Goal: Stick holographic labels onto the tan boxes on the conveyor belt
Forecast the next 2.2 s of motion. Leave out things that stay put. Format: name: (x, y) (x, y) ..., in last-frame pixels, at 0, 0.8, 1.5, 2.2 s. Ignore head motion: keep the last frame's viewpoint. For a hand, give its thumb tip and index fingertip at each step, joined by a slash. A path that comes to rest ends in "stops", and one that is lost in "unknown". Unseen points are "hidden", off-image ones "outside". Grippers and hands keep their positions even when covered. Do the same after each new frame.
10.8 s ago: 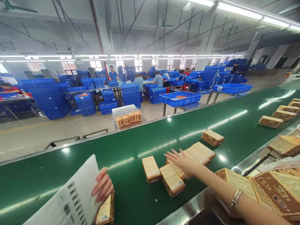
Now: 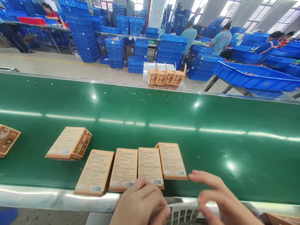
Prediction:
holographic label sheet: (185, 214) (197, 223) outside hidden
tan box: (172, 161) (188, 161) (211, 162) (211, 162)
left hand: (163, 202)/(163, 211) (190, 207)/(187, 199) (190, 207)/(199, 217) (204, 216)/(195, 222)
right hand: (200, 184)/(198, 191) (194, 153)/(194, 159) (224, 218)/(207, 208) (229, 169)/(221, 171)

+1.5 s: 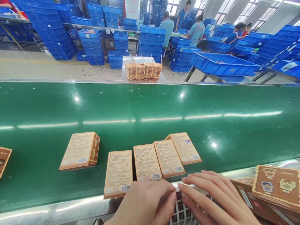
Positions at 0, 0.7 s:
left hand: (169, 193)/(177, 200) (183, 198)/(176, 205)
right hand: (194, 197)/(181, 191) (200, 151)/(197, 154)

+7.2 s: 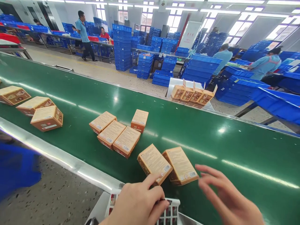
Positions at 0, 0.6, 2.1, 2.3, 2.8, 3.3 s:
holographic label sheet: (157, 211) (152, 212) outside outside outside (166, 210)
tan box: (180, 165) (194, 171) (290, 164) stops
tan box: (154, 163) (154, 163) (154, 163) (154, 163) (224, 195) (238, 201)
left hand: (160, 199)/(157, 203) (166, 213)/(160, 214) (176, 212)/(178, 215) outside outside outside

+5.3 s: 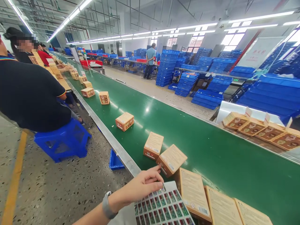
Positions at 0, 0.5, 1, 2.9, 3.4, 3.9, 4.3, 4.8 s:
holographic label sheet: (162, 207) outside outside (147, 188) (156, 200) (167, 216) outside outside
tan box: (251, 214) (251, 214) outside hidden hidden (166, 153) (171, 156) (171, 156)
tan box: (222, 208) (222, 208) (222, 208) hidden hidden (156, 139) (160, 141) (160, 141)
tan box: (192, 194) (192, 194) (192, 194) hidden hidden (145, 131) (157, 134) (157, 134)
tan box: hidden hidden outside hidden hidden (182, 166) (243, 202) (243, 202)
tan box: (172, 159) (178, 169) (178, 169) hidden hidden (137, 124) (144, 126) (144, 126)
tan box: (153, 145) (153, 145) (153, 145) hidden hidden (130, 119) (135, 122) (135, 122)
tan box: (125, 121) (125, 121) (125, 121) hidden hidden (123, 113) (128, 117) (128, 117)

